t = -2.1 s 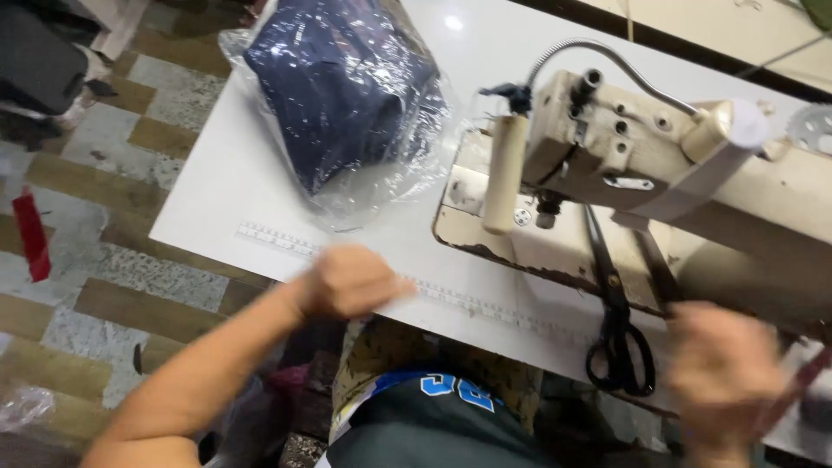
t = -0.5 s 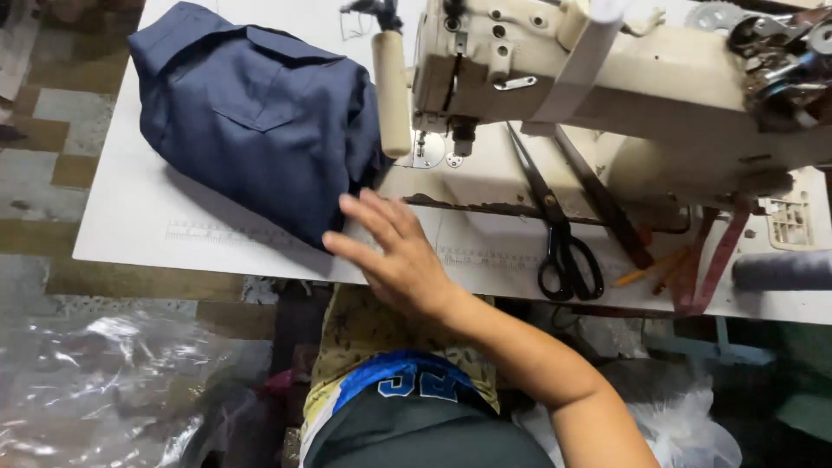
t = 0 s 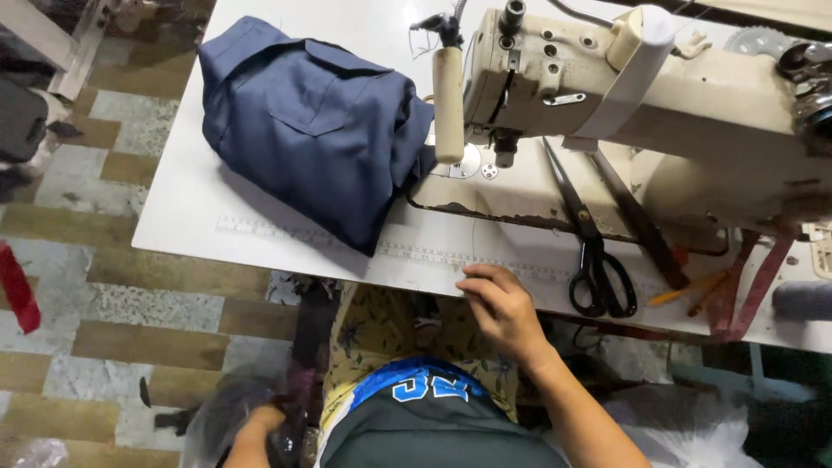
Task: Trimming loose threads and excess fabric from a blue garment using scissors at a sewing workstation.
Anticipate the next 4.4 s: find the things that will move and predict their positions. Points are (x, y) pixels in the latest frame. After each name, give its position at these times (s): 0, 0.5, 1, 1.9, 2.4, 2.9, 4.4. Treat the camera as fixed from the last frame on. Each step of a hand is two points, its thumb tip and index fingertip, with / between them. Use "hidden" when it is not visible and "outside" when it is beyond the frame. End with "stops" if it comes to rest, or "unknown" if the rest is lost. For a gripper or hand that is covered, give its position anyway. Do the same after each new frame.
navy blue garment: (316, 130) (298, 124) (256, 173) (290, 225) (298, 222) (306, 220) (308, 214)
large black tailor's scissors: (588, 231) (588, 231) (588, 231) (588, 231) (583, 223) (595, 246) (444, 204)
clear plastic bag: (234, 413) (221, 401) stops
left hand: (276, 412)/(277, 415) (109, 208)/(110, 199) (310, 185)/(295, 119) (343, 249)/(340, 184) (378, 173)/(351, 126) (369, 165)/(360, 134) (376, 178)/(358, 124)
right hand: (468, 290)/(458, 286) (378, 195)/(405, 144) (382, 260)/(369, 254) (427, 245)/(425, 243) (581, 278)/(587, 247) (600, 313)/(614, 254) (456, 262)/(456, 214)

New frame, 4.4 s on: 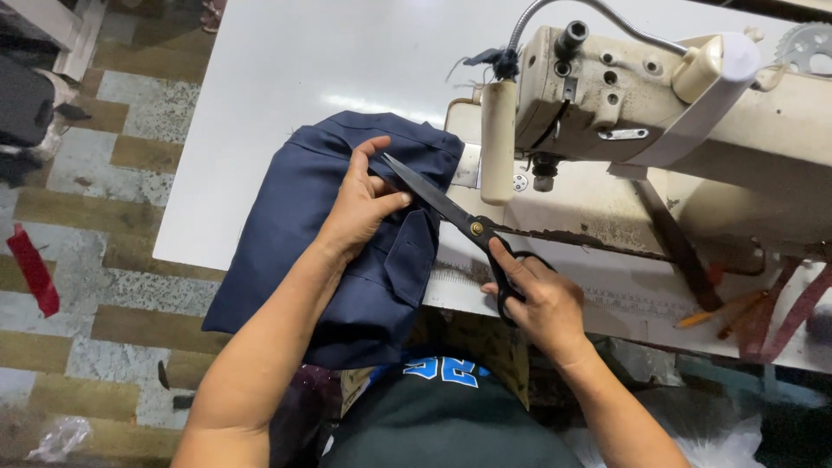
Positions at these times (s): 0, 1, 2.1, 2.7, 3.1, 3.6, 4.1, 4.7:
navy blue garment: (338, 237) (338, 241) (338, 242) (338, 243) (347, 284) (320, 232) (340, 225) (358, 235)
large black tailor's scissors: (478, 231) (647, 287) (619, 261) stops
left hand: (408, 202)/(390, 144) (419, 200)/(425, 170) (381, 263)/(378, 218) (357, 241)/(340, 222) (281, 224)/(289, 206) (242, 148)/(264, 153) (349, 230)/(323, 188) (398, 249)/(384, 210)
right hand: (488, 290)/(492, 244) (642, 353)/(667, 322) (422, 273)/(422, 264) (429, 272)/(427, 265) (467, 321)/(469, 332) (362, 294)/(368, 239) (433, 293)/(386, 264) (415, 243)/(412, 218)

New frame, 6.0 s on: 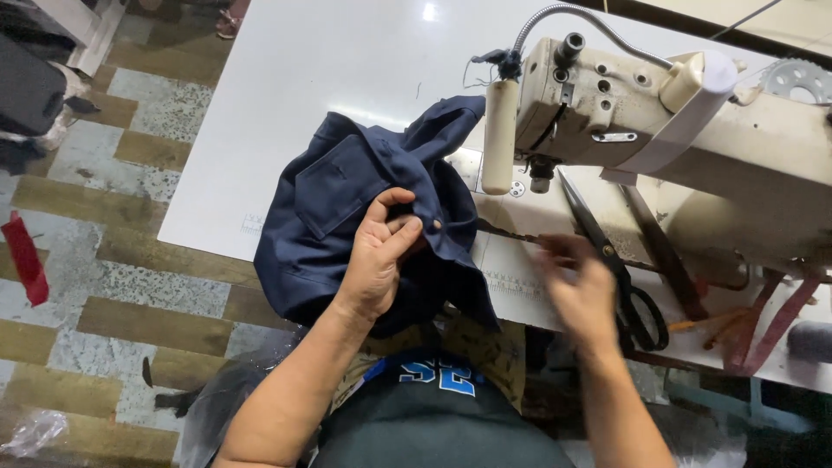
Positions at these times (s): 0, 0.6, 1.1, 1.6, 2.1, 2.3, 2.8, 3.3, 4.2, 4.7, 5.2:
large black tailor's scissors: (611, 257) (607, 268) (550, 287) (530, 266) (529, 251) (522, 252) (512, 253) (502, 257) (502, 257) (484, 249) (535, 269)
left hand: (420, 221)/(412, 197) (442, 235)/(414, 204) (435, 239)/(410, 204) (430, 241)/(403, 202) (422, 247)/(398, 208) (420, 247)/(395, 206) (419, 245)/(392, 209) (414, 243)/(390, 207) (415, 243)/(392, 198) (414, 240)/(395, 199) (394, 234)/(393, 184)
right hand: (533, 255)/(543, 243) (623, 345)/(633, 286) (561, 347)/(578, 291) (562, 320)/(556, 272) (556, 313)/(556, 254) (551, 309)/(550, 254) (546, 304)/(540, 261) (524, 319)/(528, 261) (523, 322)/(528, 257) (509, 306)/(509, 254) (573, 329)/(565, 280)

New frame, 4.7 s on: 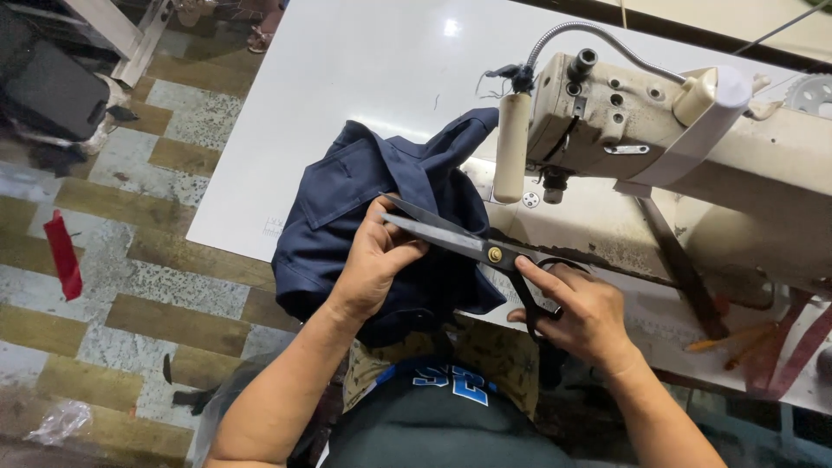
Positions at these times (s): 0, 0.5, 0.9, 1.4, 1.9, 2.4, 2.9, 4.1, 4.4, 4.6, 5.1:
navy blue garment: (383, 227) (384, 225) (381, 226) (366, 273) (313, 370) (407, 339) (406, 313) (436, 368) (460, 353) (461, 348) (437, 317)
large black tailor's scissors: (497, 255) (547, 278) (664, 288) (646, 273) stops
left hand: (428, 244)/(410, 204) (409, 238)/(408, 189) (388, 200)/(381, 168) (307, 318)/(310, 270) (164, 391)/(140, 340) (427, 293)/(442, 286) (391, 233)/(400, 240) outside/(502, 460) (487, 435)/(499, 384) (463, 416)/(474, 375) (323, 279)/(332, 268)
right hand: (520, 313)/(521, 261) (586, 339)/(578, 289) (679, 362)/(691, 338) (481, 300)/(496, 234) (405, 352)/(407, 315) (488, 352)/(507, 296) (513, 338)/(502, 323) (534, 303)/(534, 294) (579, 277)/(581, 270) (587, 272)/(586, 261) (544, 311)/(551, 283)

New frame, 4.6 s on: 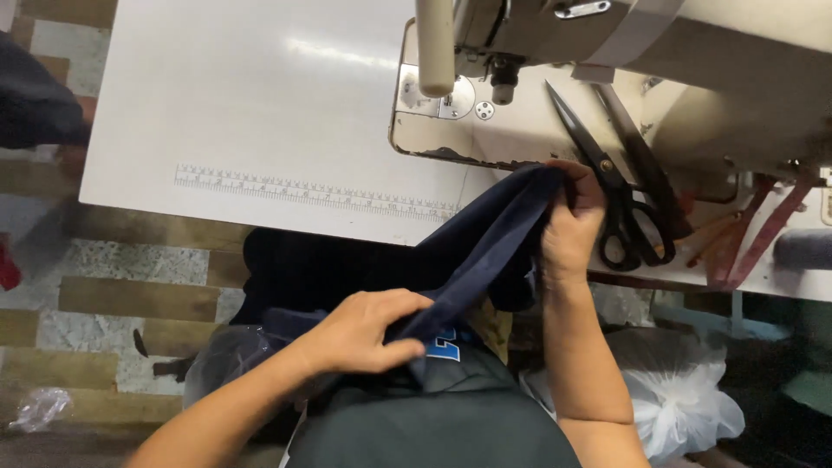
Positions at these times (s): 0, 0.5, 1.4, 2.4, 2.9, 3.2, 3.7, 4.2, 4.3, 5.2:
navy blue garment: (416, 279) (390, 251) (353, 256) (475, 314) (410, 285) (368, 290) (456, 269) (442, 254) (447, 252) (461, 258)
left hand: (423, 348)/(433, 305) (256, 226)/(265, 212) (363, 220)/(376, 218) (225, 280)/(237, 279) (336, 244)/(349, 254) (418, 257)/(408, 267) (255, 230)/(303, 216) (396, 169)/(401, 177) (401, 177)/(413, 177) (411, 186)/(406, 181)
right hand: (546, 181)/(543, 167) (503, 229)/(508, 199) (453, 228)/(454, 187) (816, 263)/outside unknown

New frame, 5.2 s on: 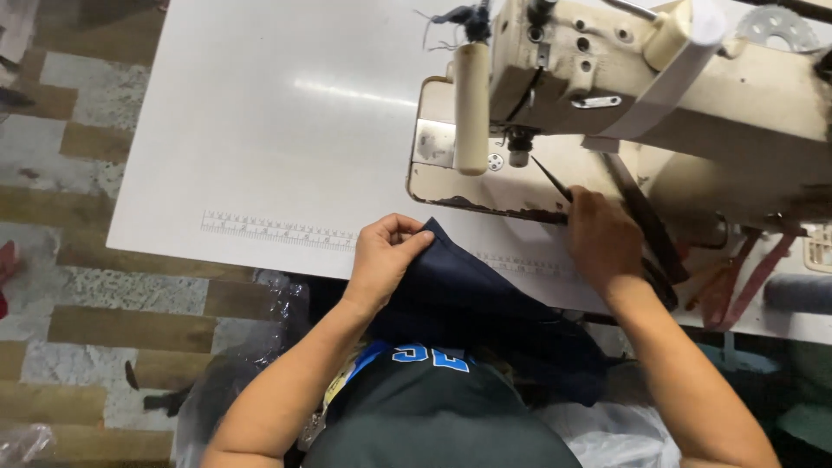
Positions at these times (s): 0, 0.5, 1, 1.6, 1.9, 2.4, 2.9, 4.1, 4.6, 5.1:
navy blue garment: (474, 306) (430, 300) (430, 298) (432, 300) (431, 302) (434, 308) (438, 314) (435, 324) (429, 300) (423, 318)
large black tailor's scissors: (601, 231) (481, 293) (485, 298) (491, 298) (489, 302) (486, 305) (484, 304) (470, 305) (491, 316) (483, 324)
left hand: (427, 236)/(422, 231) (437, 244)/(436, 234) (444, 246)/(438, 232) (445, 246)/(442, 234) (448, 252)/(445, 238) (446, 255)/(445, 242) (437, 260)/(436, 245) (422, 268)/(422, 258) (410, 256)/(412, 248) (418, 277)/(420, 268)
right hand: (570, 208)/(577, 198) (470, 278)/(458, 269) (465, 268)/(461, 266) (470, 272)/(463, 266) (471, 277)/(462, 269) (468, 281)/(460, 275) (460, 271)/(451, 267) (445, 270)/(436, 266) (466, 289)/(458, 285) (454, 298)/(446, 294)

